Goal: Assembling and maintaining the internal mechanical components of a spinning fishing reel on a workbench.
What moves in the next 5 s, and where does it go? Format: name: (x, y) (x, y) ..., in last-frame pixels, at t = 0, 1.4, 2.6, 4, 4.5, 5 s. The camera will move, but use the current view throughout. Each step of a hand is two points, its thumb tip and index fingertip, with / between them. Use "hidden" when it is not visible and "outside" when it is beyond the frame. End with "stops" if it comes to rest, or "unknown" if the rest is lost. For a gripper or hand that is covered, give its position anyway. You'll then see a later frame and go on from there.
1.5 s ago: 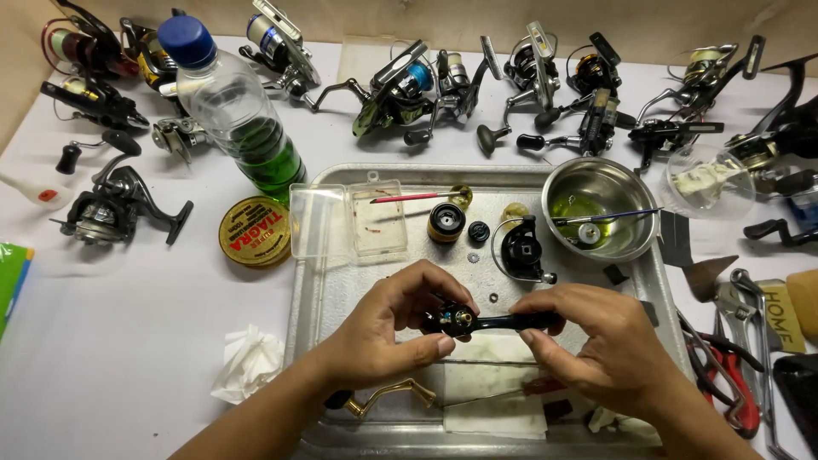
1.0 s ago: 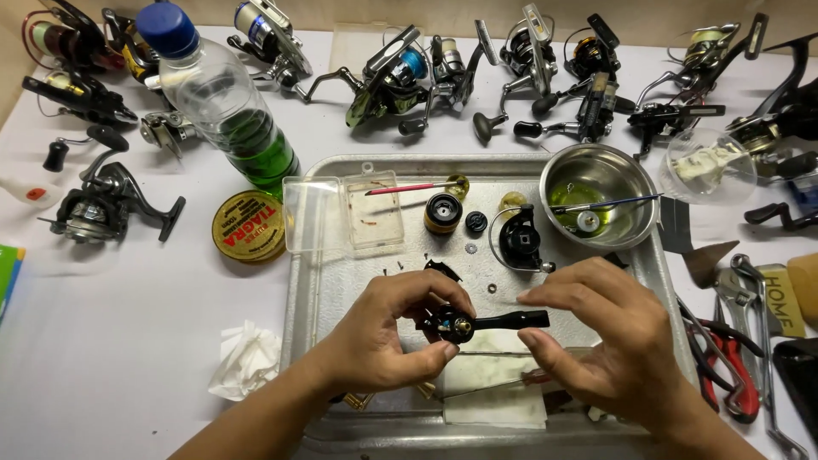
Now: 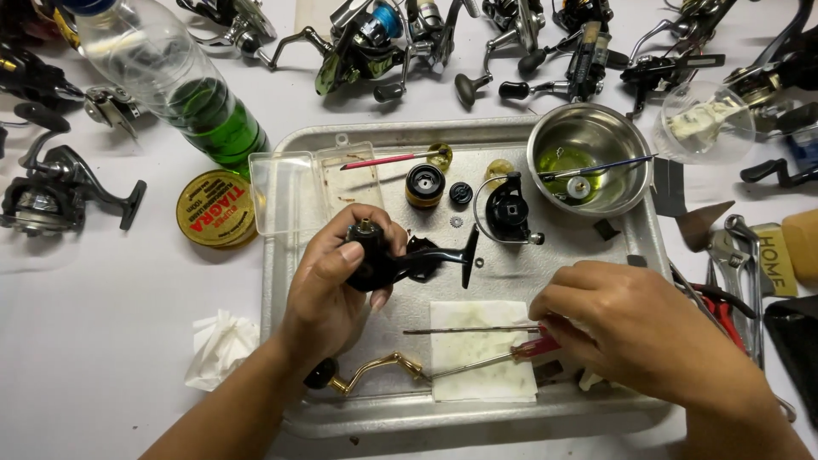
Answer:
black fishing reel body: (381, 262) (391, 251) (401, 260) stops
flathead screwdriver with red handle: (501, 359) (514, 360) (537, 299) (518, 308) stops
small round metal bearing: hidden (383, 236) (412, 253) (410, 252) stops
left hand: (357, 253)/(389, 239) (393, 276)/(401, 232) (430, 288)/(417, 240) (411, 270)/(414, 241) (410, 273)/(410, 241) (407, 272)/(408, 238)
right hand: (546, 326)/(543, 317) (537, 363)/(544, 360) (554, 301)/(569, 301) (530, 320)/(542, 317) (520, 329)/(532, 323) (520, 316)/(535, 313)

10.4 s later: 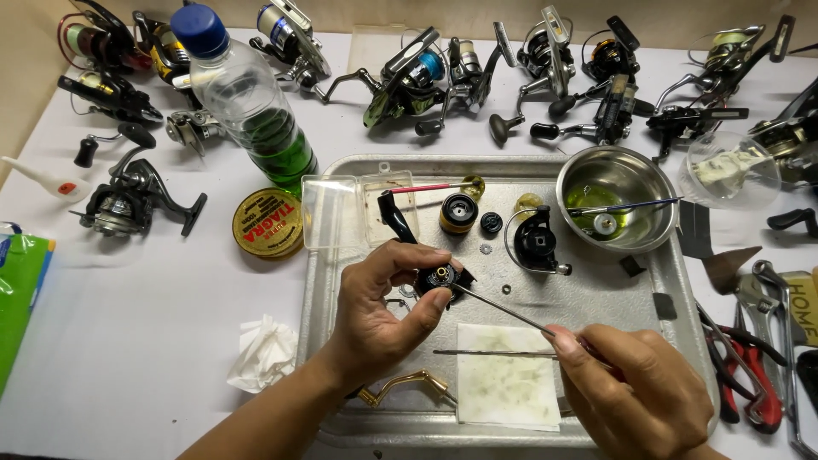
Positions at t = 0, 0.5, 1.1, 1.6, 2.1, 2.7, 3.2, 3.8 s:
flathead screwdriver with red handle: (539, 327) (540, 327) (527, 316) (560, 313) (552, 326) (556, 337) stops
small round metal bearing: (441, 275) (440, 274) (435, 274) (440, 269) (443, 271) (452, 279) (454, 279) (458, 283)
right hand: (547, 332)/(556, 337) (548, 335)/(558, 334) (534, 330)/(537, 325) (564, 330)/(578, 318) (562, 332)/(572, 327) (572, 341)/(576, 339) (575, 339)/(579, 339) (569, 352)/(576, 343)

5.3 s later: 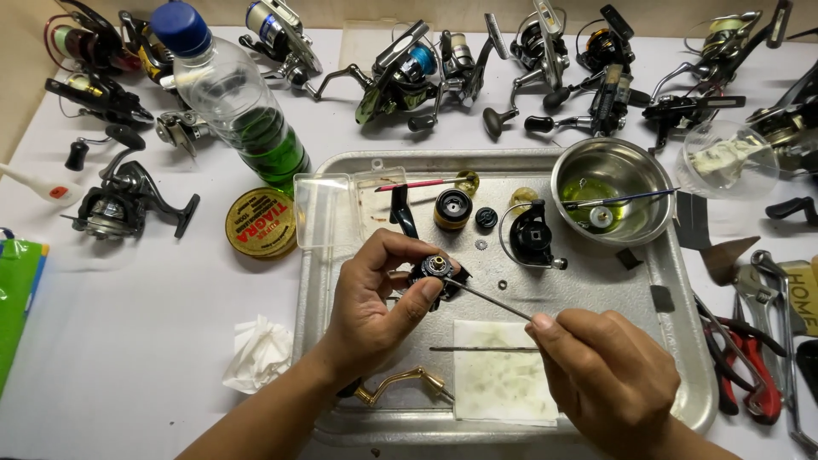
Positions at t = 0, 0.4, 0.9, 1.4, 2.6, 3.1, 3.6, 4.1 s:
black fishing reel body: (435, 272) (437, 274) (437, 274) (438, 277) (442, 282) (437, 281) (443, 290) (440, 289)
flathead screwdriver with red handle: (527, 317) (527, 314) (522, 313) (548, 313) (553, 312) (538, 305) (556, 307) (548, 300)
small round metal bearing: (437, 266) (440, 269) (441, 269) (442, 269) (444, 280) (437, 274) (447, 288) (443, 284)
left hand: (437, 283)/(433, 254) (440, 288)/(439, 260) (439, 287)/(437, 259) (438, 287)/(438, 264) (442, 295)/(445, 271) (432, 291)/(440, 266) (441, 301)/(448, 277) (436, 298)/(449, 275)
right hand: (536, 331)/(538, 322) (533, 328)/(537, 315) (533, 328)/(532, 315) (558, 317)/(567, 315) (564, 321)/(570, 319) (551, 320)/(554, 319) (568, 311)/(574, 311) (554, 312)/(559, 304)

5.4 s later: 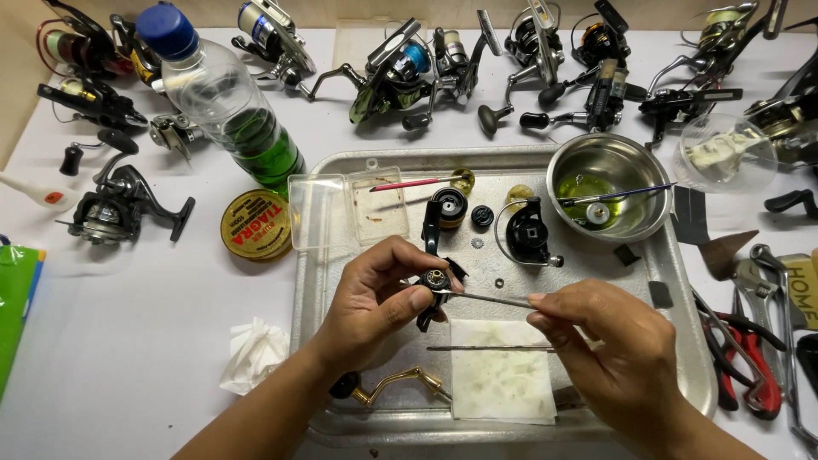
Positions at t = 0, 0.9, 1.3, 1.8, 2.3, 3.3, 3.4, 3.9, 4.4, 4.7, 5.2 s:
black fishing reel body: (433, 284) (430, 279) (430, 288) (433, 294) (428, 300) (427, 290) (427, 289) (435, 291) (444, 295) (459, 331) (459, 344)
flathead screwdriver with red handle: (527, 304) (536, 298) (532, 301) (533, 301) (529, 303) (503, 313) (511, 305) (507, 308) (531, 293) (542, 331) (512, 349)
small round metal bearing: (435, 279) (430, 274) (430, 286) (433, 292) (428, 297) (426, 282) (427, 278) (434, 283) (449, 292) (482, 338) (487, 348)
left hand: (426, 294)/(439, 271) (423, 291)/(434, 265) (424, 300)/(435, 279) (422, 303)/(438, 283) (415, 305)/(437, 289) (412, 292)/(429, 278) (414, 291)/(430, 274) (424, 299)/(435, 280) (443, 306)/(451, 285) (472, 352)/(466, 311) (482, 365)/(463, 326)
right hand: (533, 319)/(533, 308) (547, 304)/(551, 304) (541, 314)/(540, 310) (543, 311)/(540, 304) (540, 316)/(534, 308) (508, 330)/(502, 325) (523, 316)/(516, 312) (511, 322)/(508, 312) (536, 306)/(532, 305) (506, 361)/(502, 306) (481, 367)/(486, 336)

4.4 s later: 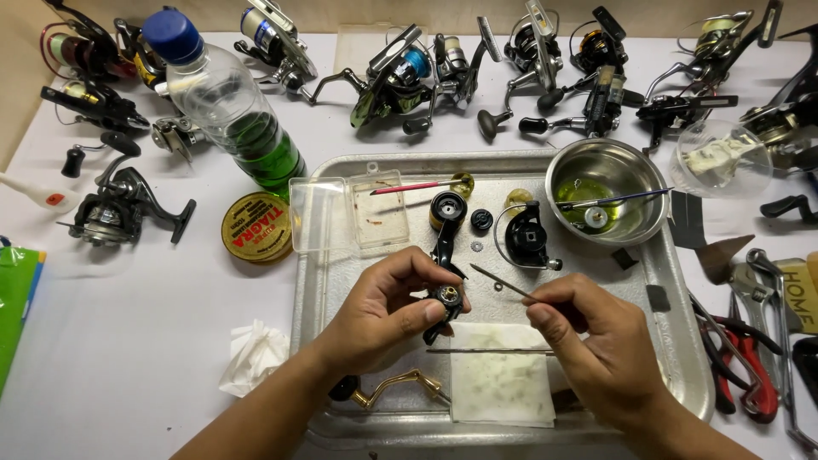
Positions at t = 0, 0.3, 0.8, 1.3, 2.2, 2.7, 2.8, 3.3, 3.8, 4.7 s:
black fishing reel body: (444, 298) (458, 333) (458, 347) (458, 353) (457, 355) (454, 352) (454, 351) (428, 275) (353, 238) (360, 248)
flathead screwdriver with red handle: (529, 296) (541, 334) (511, 352) (506, 343) (509, 344) (512, 336) (513, 332) (496, 293) (480, 258) hidden
small round metal bearing: (449, 295) (481, 340) (486, 351) (491, 361) (492, 364) (497, 362) (500, 360) (530, 296) (476, 264) hidden
left hand: (442, 309)/(451, 288) (472, 354)/(466, 314) (481, 368)/(462, 329) (483, 377)/(456, 344) (480, 378)/(456, 346) (478, 376)/(458, 342) (477, 373)/(459, 340) (434, 288)/(406, 267) (361, 252)/(322, 236) (370, 263)/(333, 242)
right hand: (535, 309)/(531, 308) (505, 364)/(501, 308) (480, 369)/(485, 338) (491, 374)/(494, 352) (497, 379)/(494, 359) (502, 377)/(500, 357) (503, 375)/(502, 355) (528, 311)/(530, 292) (474, 276)/(476, 252) (422, 250)/(437, 248)

